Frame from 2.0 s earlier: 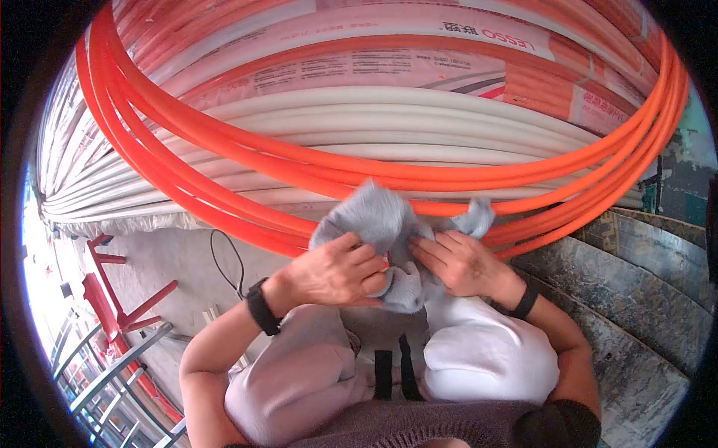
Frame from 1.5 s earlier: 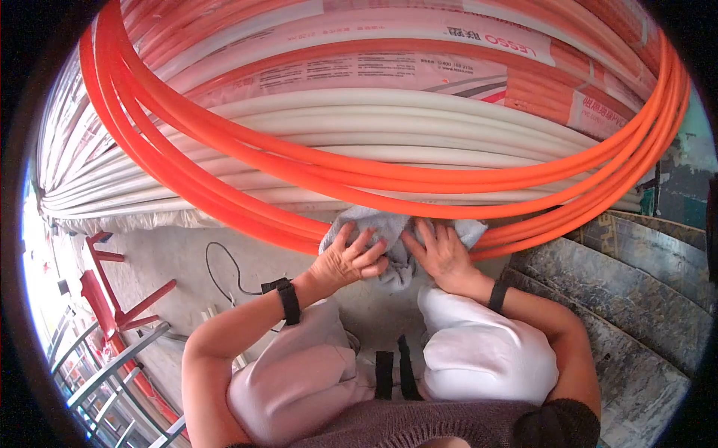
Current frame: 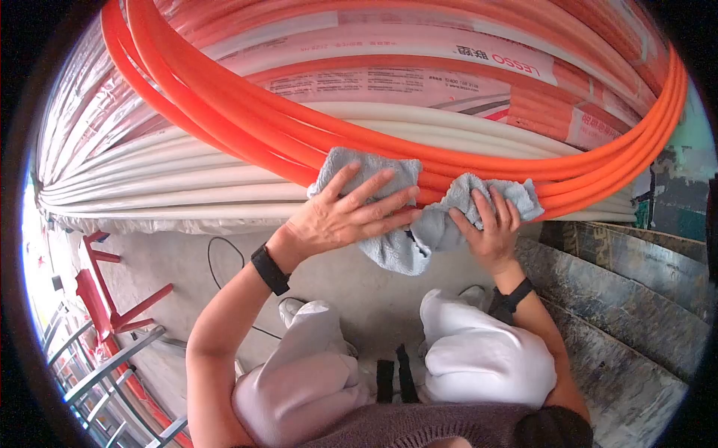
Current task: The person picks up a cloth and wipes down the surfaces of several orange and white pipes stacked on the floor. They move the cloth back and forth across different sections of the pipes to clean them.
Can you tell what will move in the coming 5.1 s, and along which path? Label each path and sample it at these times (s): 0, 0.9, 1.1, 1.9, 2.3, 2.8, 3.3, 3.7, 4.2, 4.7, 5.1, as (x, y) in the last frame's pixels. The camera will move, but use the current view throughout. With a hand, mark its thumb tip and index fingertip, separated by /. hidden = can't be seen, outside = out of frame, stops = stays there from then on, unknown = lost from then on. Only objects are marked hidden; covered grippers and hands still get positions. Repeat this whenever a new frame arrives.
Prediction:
light blue-grey cloth: (417, 218) (373, 165) (357, 160) (476, 161) (440, 161) (362, 138) (443, 161) (525, 165) (450, 144) (353, 127) (379, 142)
bundle of orange pipes: (424, 179) (425, 152) (424, 152) (426, 152) (424, 146) (423, 144) (425, 149) (420, 155) (425, 149) (422, 145) (429, 150)
left hand: (377, 218)/(417, 216) (332, 181)/(367, 146) (328, 199)/(371, 146) (431, 209)/(487, 177) (368, 179)/(397, 167) (298, 121)/(282, 84) (401, 182)/(422, 154) (479, 196)/(507, 175) (404, 151)/(405, 140) (277, 95)/(270, 90) (365, 138)/(368, 96)
right hand: (465, 219)/(447, 206) (395, 175)/(377, 138) (368, 180)/(354, 148) (542, 193)/(547, 145) (516, 195)/(525, 143) (392, 199)/(393, 135) (483, 192)/(487, 141) (566, 159)/(574, 129) (537, 159)/(552, 139) (412, 180)/(415, 133) (411, 191)/(403, 145)

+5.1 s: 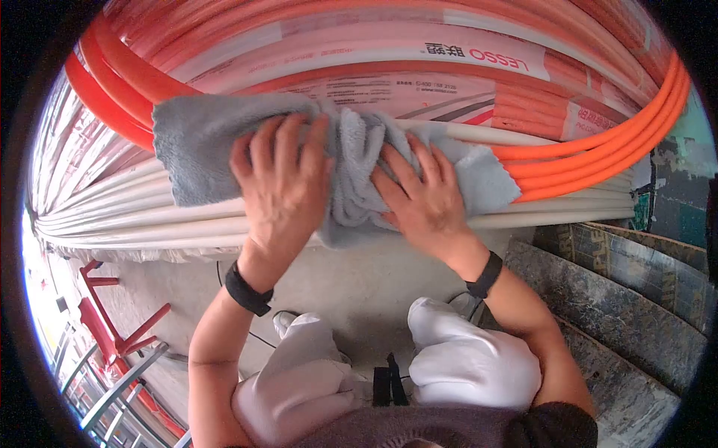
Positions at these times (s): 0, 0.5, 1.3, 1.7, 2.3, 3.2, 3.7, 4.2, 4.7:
light blue-grey cloth: (342, 166) (472, 166) (411, 178) (302, 153) (329, 161) (478, 179) (366, 173) (294, 156) (305, 157)
left hand: (325, 164)/(321, 119) (451, 223)/(478, 177) (327, 202)/(312, 193) (212, 133)/(195, 127) (275, 155)/(277, 112) (413, 216)/(430, 197) (298, 157)/(286, 142) (250, 121)/(247, 105) (257, 104)/(252, 101)
right hand: (385, 212)/(369, 166) (513, 174)/(523, 141) (526, 154)/(533, 133) (363, 202)/(366, 156) (370, 201)/(359, 162) (568, 144)/(574, 128) (449, 186)/(465, 149) (304, 177)/(293, 143) (319, 179)/(319, 154)

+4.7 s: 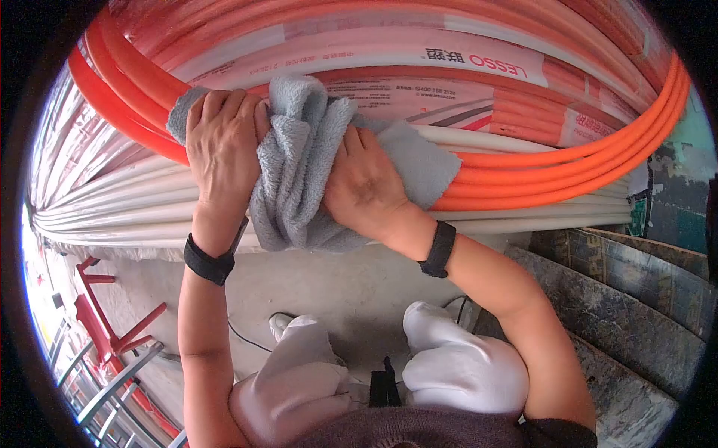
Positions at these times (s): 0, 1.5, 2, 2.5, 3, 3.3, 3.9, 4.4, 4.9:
light blue-grey cloth: (305, 159) (504, 190) (469, 195) (477, 198) (522, 179) (520, 179) (464, 183) (339, 164) (273, 141)
bundle of orange pipes: (404, 179) (391, 172) (393, 173) (395, 177) (387, 174) (388, 175) (391, 180) (389, 185) (405, 184)
left hand: (259, 106)/(254, 102) (460, 210)/(491, 179) (389, 203)/(407, 185) (415, 229)/(443, 195) (486, 218)/(506, 177) (468, 215)/(499, 185) (401, 207)/(439, 180) (274, 146)/(281, 110) (214, 118)/(212, 89)
right hand: (319, 181)/(319, 156) (600, 131)/(612, 117) (591, 141)/(594, 146) (551, 183)/(576, 155) (600, 136)/(615, 121) (604, 138)/(616, 125) (572, 164)/(582, 153) (397, 198)/(398, 157) (302, 171)/(296, 133)

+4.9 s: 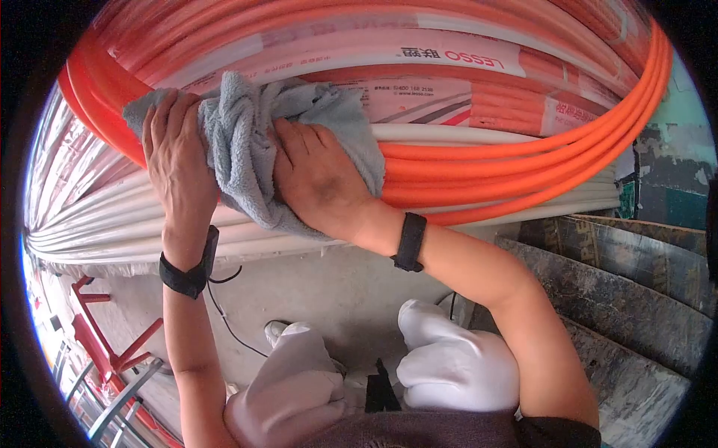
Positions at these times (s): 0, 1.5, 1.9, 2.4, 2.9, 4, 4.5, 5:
light blue-grey cloth: (256, 148) (461, 169) (467, 159) (412, 182) (241, 164) (375, 167) (465, 165) (466, 163)
bundle of orange pipes: (387, 181) (379, 176) (377, 169) (375, 168) (378, 175) (385, 171) (379, 170) (375, 171)
left hand: (197, 128)/(194, 99) (402, 200)/(443, 182) (412, 190)/(439, 175) (353, 219)/(366, 212) (204, 190)/(200, 145) (347, 174)/(344, 136) (440, 206)/(467, 171) (426, 207)/(462, 172)
right hand: (285, 176)/(278, 139) (563, 142)/(570, 133) (564, 130)/(574, 123) (419, 178)/(454, 148) (278, 166)/(261, 125) (423, 193)/(427, 157) (541, 143)/(546, 128) (562, 140)/(575, 124)

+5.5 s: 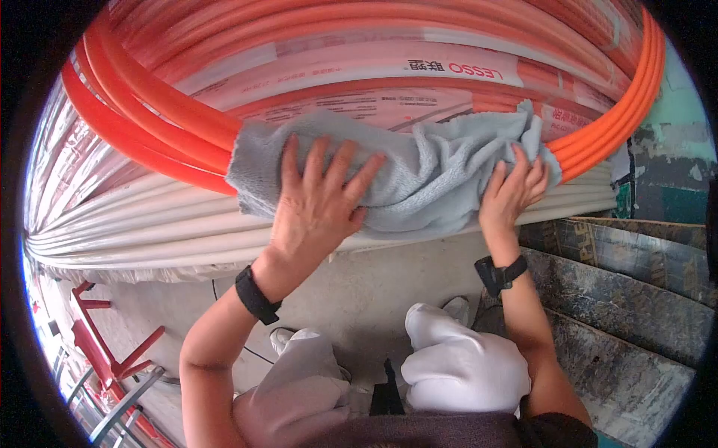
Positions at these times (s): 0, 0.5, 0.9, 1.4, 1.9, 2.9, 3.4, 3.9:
light blue-grey cloth: (398, 170) (336, 174) (329, 171) (356, 176) (450, 179) (460, 180) (392, 183) (294, 170)
left hand: (353, 210)/(382, 155) (310, 187)/(320, 144) (299, 156)/(298, 135) (315, 165)/(320, 138) (416, 214)/(460, 186) (410, 212)/(444, 172) (350, 215)/(383, 168) (257, 181)/(266, 113)
right hand: (497, 165)/(517, 145) (362, 196)/(361, 163) (357, 188)/(347, 154) (399, 192)/(398, 155) (510, 163)/(524, 142) (534, 151)/(551, 135) (446, 191)/(457, 168) (317, 191)/(314, 149)

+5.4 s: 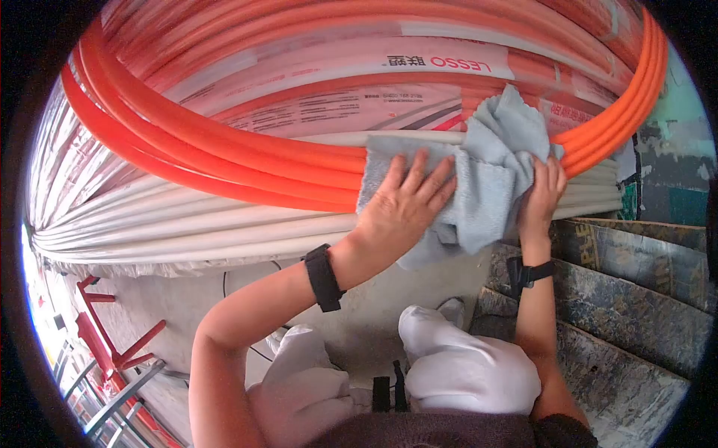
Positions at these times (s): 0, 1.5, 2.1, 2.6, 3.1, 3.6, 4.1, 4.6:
light blue-grey cloth: (469, 185) (296, 172) (378, 178) (478, 182) (485, 175) (380, 186) (287, 171) (328, 171)
left hand: (424, 208)/(450, 176) (271, 178)/(266, 138) (374, 212)/(370, 159) (421, 225)/(464, 196) (412, 215)/(451, 191) (320, 202)/(346, 159) (245, 159)/(249, 120) (283, 152)/(284, 120)
right hand: (532, 173)/(532, 151) (315, 204)/(316, 156) (407, 208)/(402, 174) (543, 156)/(544, 137) (560, 137)/(567, 123) (449, 187)/(467, 159) (315, 196)/(308, 157) (355, 205)/(348, 165)

